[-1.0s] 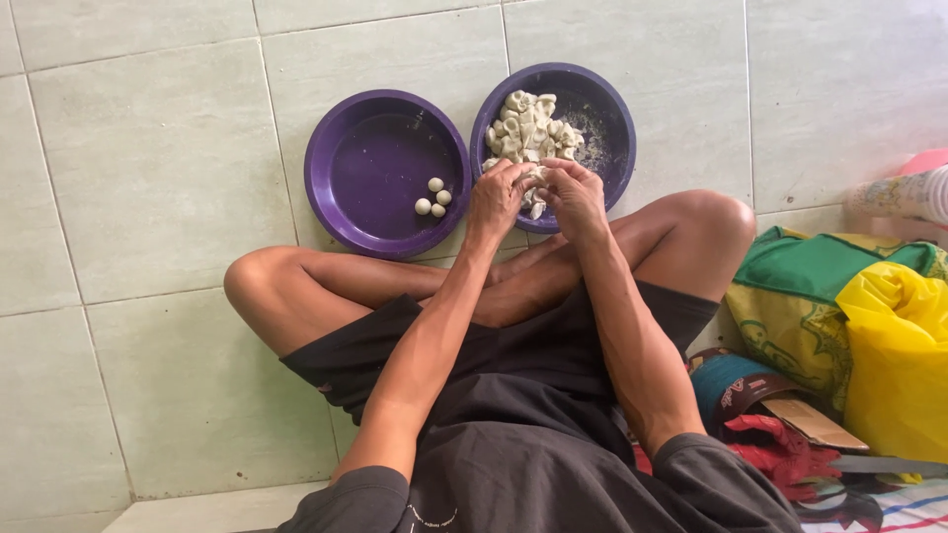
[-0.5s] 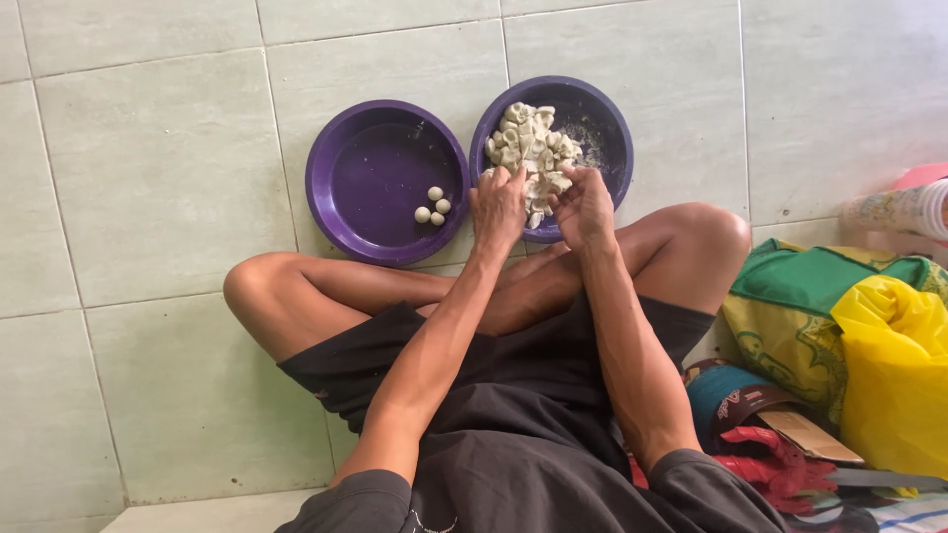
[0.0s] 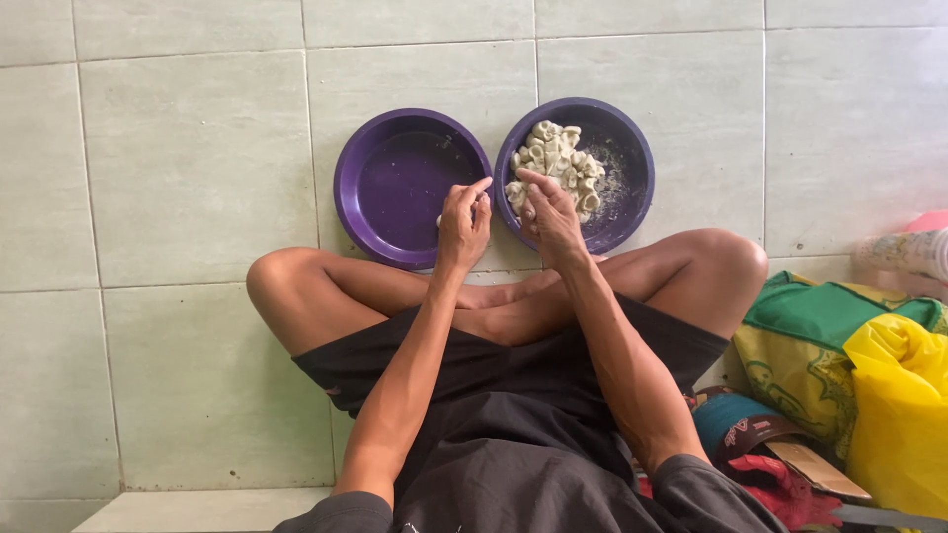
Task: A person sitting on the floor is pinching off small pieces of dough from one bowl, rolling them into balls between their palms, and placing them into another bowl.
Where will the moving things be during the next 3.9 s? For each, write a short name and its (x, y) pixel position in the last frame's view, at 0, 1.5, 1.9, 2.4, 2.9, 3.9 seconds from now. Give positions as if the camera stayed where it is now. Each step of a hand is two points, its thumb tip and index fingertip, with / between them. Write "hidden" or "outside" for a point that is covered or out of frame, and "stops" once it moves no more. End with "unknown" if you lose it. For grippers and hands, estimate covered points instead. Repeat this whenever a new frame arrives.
left hand: (485, 201)/(493, 181) (474, 184)/(468, 134) unknown
right hand: (535, 186)/(523, 172) (483, 193)/(463, 157) (475, 202)/(457, 171) (485, 180)/(460, 143) (469, 211)/(444, 175) (511, 168)/(474, 131)

